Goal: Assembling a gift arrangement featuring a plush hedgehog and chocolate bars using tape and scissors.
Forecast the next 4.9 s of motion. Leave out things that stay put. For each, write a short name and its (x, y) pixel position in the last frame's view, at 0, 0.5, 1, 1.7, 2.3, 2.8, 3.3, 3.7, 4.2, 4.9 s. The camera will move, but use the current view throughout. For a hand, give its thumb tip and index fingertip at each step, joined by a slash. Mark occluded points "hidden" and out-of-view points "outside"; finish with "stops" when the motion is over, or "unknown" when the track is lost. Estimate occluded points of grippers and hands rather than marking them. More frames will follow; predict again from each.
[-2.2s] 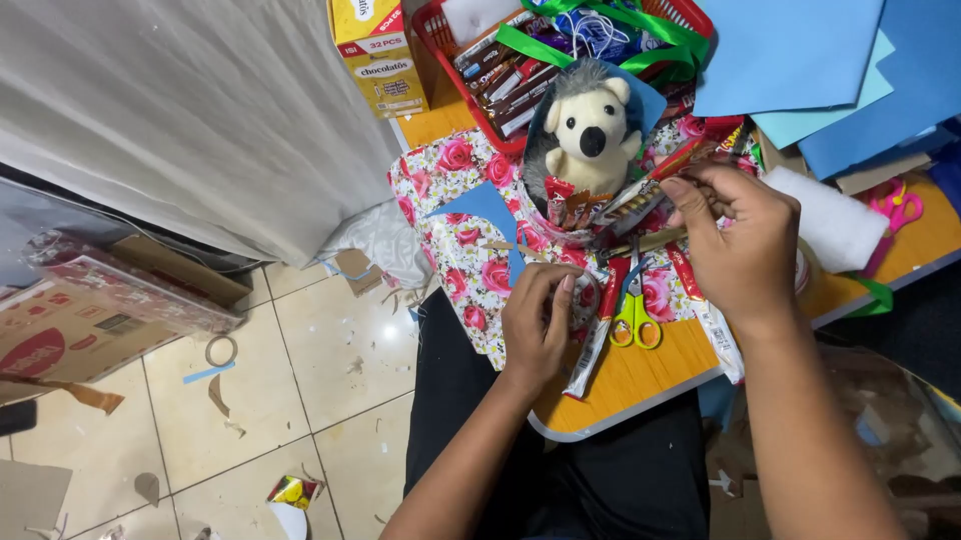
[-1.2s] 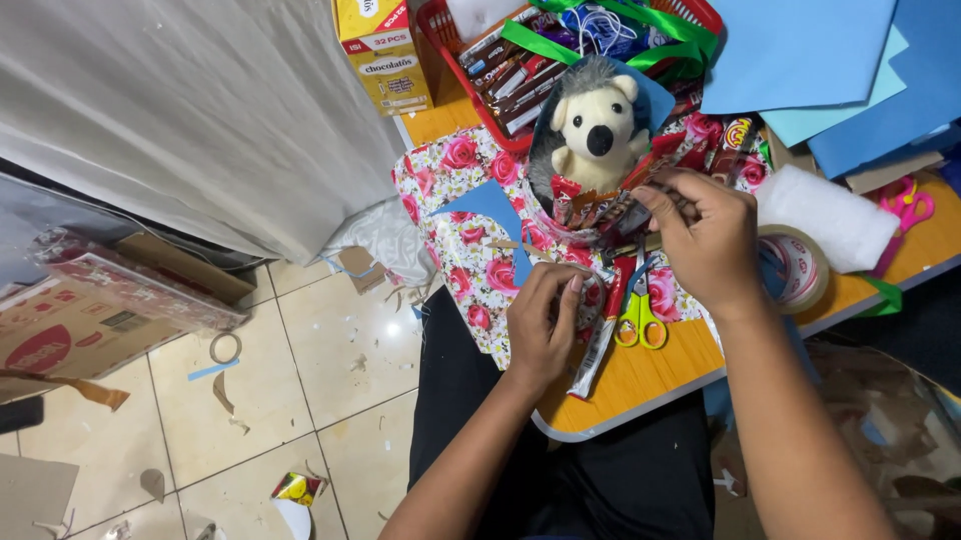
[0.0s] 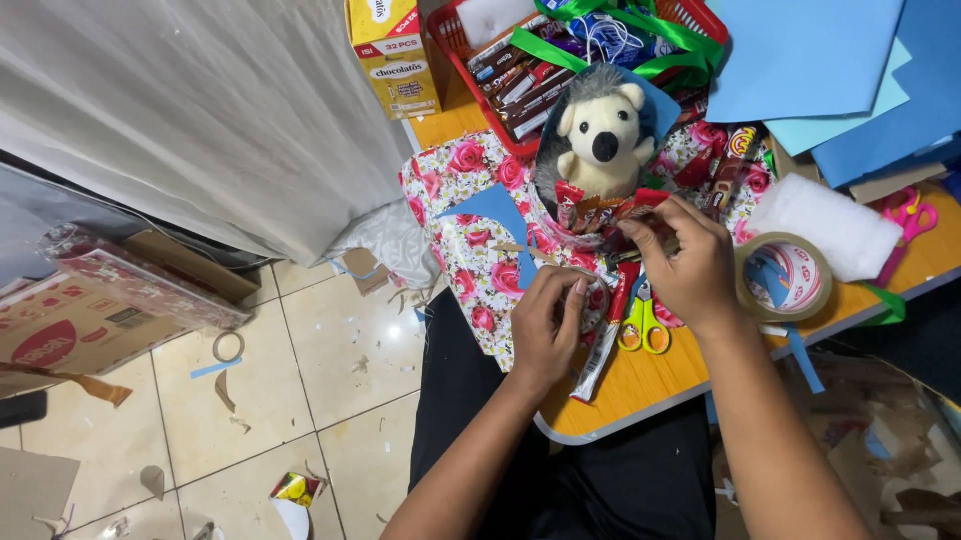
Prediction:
left hand: (580, 280)/(593, 282) (577, 284)/(591, 282) (559, 245)/(537, 216) (579, 241)/(554, 216) (569, 246)/(555, 221) (555, 242)/(549, 229) (558, 243)/(553, 224) (548, 249)/(545, 225) (546, 243)/(543, 226) (552, 251)/(546, 219)
right hand: (624, 219)/(632, 219) (607, 235)/(630, 221) (603, 227)/(631, 223) (602, 231)/(642, 241) (602, 240)/(619, 222) (586, 244)/(617, 233) (580, 245)/(613, 232) (583, 259)/(621, 230) (584, 250)/(616, 250) (594, 258)/(627, 237)

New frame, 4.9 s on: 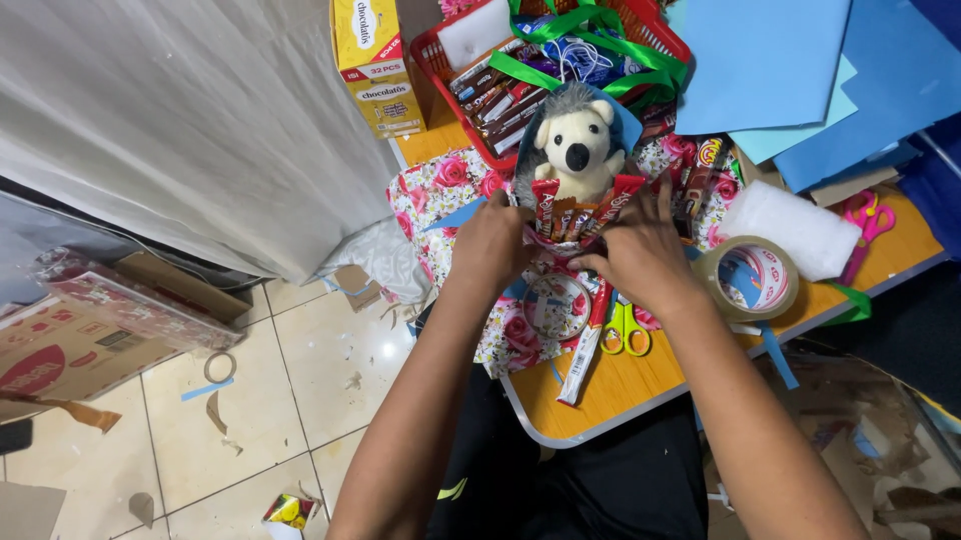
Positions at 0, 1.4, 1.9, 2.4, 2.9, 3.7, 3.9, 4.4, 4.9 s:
left hand: (537, 253)/(531, 223) (516, 250)/(500, 226) (551, 268)/(533, 236) (548, 266)/(528, 232) (548, 270)/(532, 243) (537, 302)/(528, 293) (534, 299)/(528, 290) (542, 306)/(545, 292) (538, 301)/(536, 297)
right hand: (577, 258)/(607, 238) (599, 273)/(604, 246) (585, 282)/(587, 257) (595, 274)/(592, 266) (609, 272)/(602, 265) (657, 268)/(638, 266) (652, 268)/(633, 263) (621, 268)/(614, 260) (619, 270)/(612, 263)

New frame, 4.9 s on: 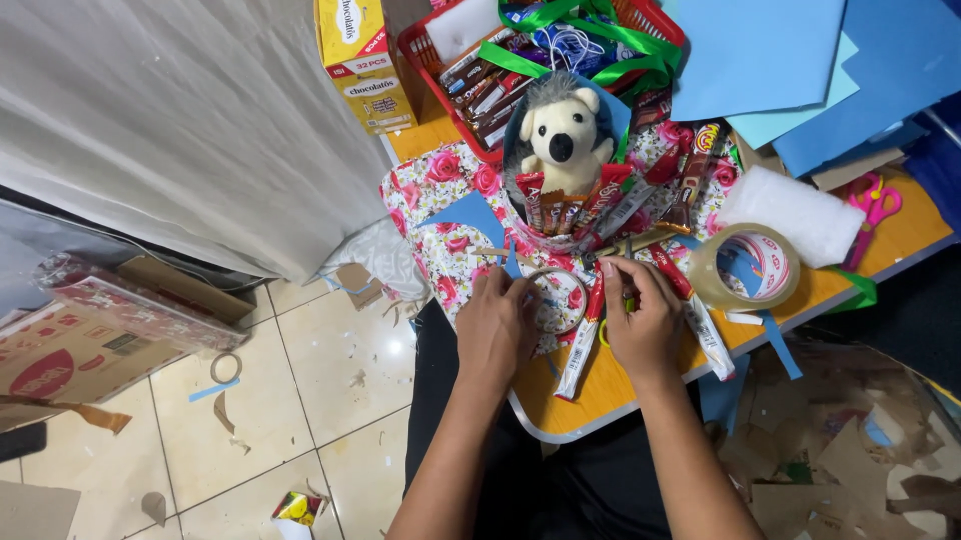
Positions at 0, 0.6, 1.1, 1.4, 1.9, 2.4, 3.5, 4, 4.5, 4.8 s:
red Astor chocolate bar: (692, 309) (692, 309) (692, 309) (692, 309) (692, 309) (692, 309) (663, 303) (643, 316) (566, 282) (556, 284)
left hand: (531, 300)/(529, 296) (542, 296)/(534, 291) (540, 294)/(533, 274) (541, 294)/(524, 269) (545, 297)/(530, 274) (544, 296)/(533, 276) (542, 297)/(532, 280) (520, 292)/(520, 280) (549, 342)/(558, 320) (550, 334)/(549, 311)
right hand: (610, 267)/(603, 260) (623, 270)/(612, 266) (635, 291)/(647, 273) (620, 308)/(631, 290) (619, 303)/(620, 279) (612, 307)/(626, 279) (677, 317)/(650, 296) (669, 314)/(666, 280) (584, 299)/(587, 265) (558, 316)/(571, 282)

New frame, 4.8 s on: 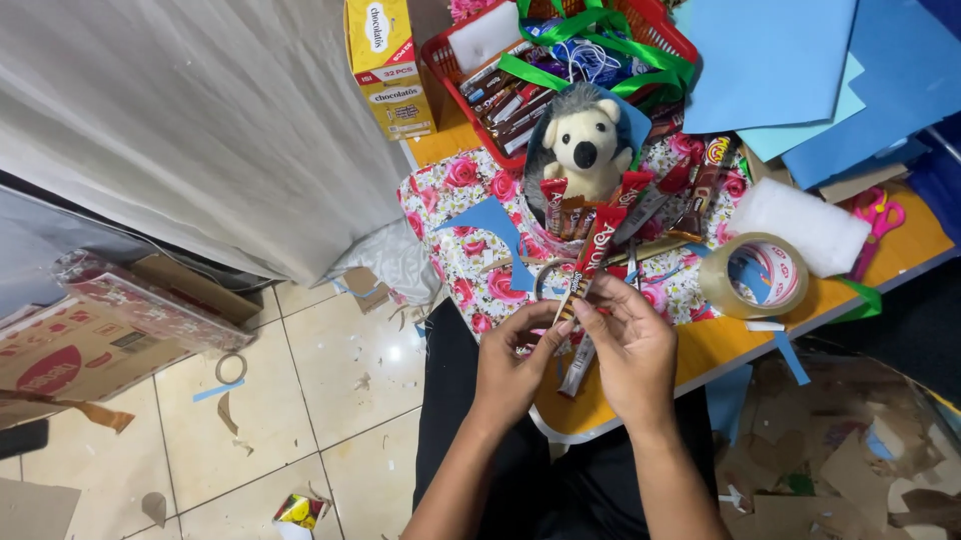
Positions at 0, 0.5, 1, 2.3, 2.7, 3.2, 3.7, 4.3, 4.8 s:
red Astor chocolate bar: (586, 270) (482, 193) (524, 166) (522, 194) (516, 184) (536, 193) (526, 205) (531, 188) (533, 192)
left hand: (567, 328)/(565, 307) (497, 248)/(491, 236) (539, 209)/(533, 195) (533, 222)/(534, 210) (531, 204)/(527, 203) (540, 221)/(524, 219) (545, 231)/(535, 193) (540, 204)/(534, 202) (539, 205)/(535, 187)
right hand: (576, 310)/(588, 279) (597, 303)/(601, 282) (614, 305)/(615, 293) stops

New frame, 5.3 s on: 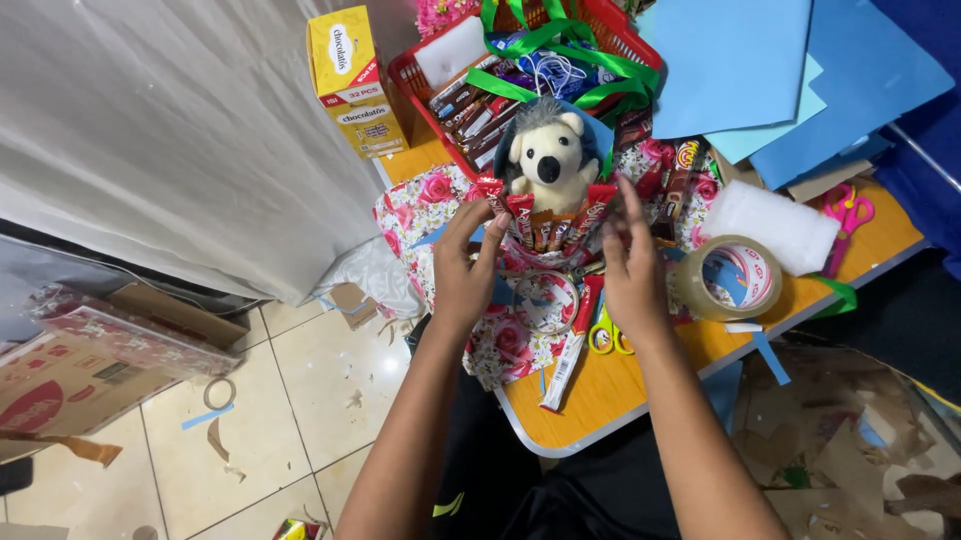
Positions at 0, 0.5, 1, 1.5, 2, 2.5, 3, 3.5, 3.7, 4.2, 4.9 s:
left hand: (497, 217)/(502, 198) (497, 212)/(500, 195) (496, 211)/(500, 194) (496, 211)/(498, 192) (495, 211)/(497, 194) (495, 218)/(500, 206) (510, 240)/(498, 221) (508, 233)/(493, 228) (509, 234)/(494, 230) (508, 232)/(496, 227) (499, 234)/(500, 220)
right hand: (607, 229)/(621, 182) (614, 190)/(625, 149) (556, 181)/(556, 165) (566, 167)/(564, 161) (562, 184)/(570, 145) (625, 220)/(608, 202) (575, 250)/(593, 223) (572, 256)/(603, 218) (570, 259)/(602, 221) (564, 264)/(602, 221) (557, 261)/(593, 222)

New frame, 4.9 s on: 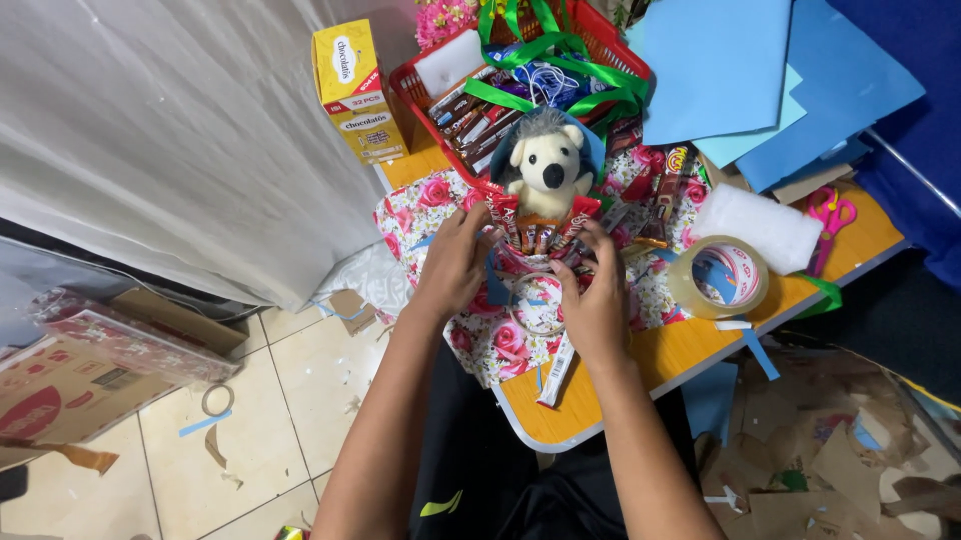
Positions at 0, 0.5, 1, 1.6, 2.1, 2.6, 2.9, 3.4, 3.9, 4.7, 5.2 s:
red Astor chocolate bar: (613, 216) (613, 216) (613, 216) (638, 200) (662, 185) (633, 213) (628, 201) (613, 200) (622, 219) (597, 203) (595, 201)
right hand: (553, 259)/(587, 220) (574, 263)/(591, 224) (610, 251)/(643, 202) (605, 228)/(614, 215) (629, 235)/(701, 195) (590, 233)/(615, 233) (583, 220)/(609, 212) (578, 234)/(592, 218) (591, 236)/(603, 221) (580, 233)/(581, 233) (578, 241)/(578, 235)

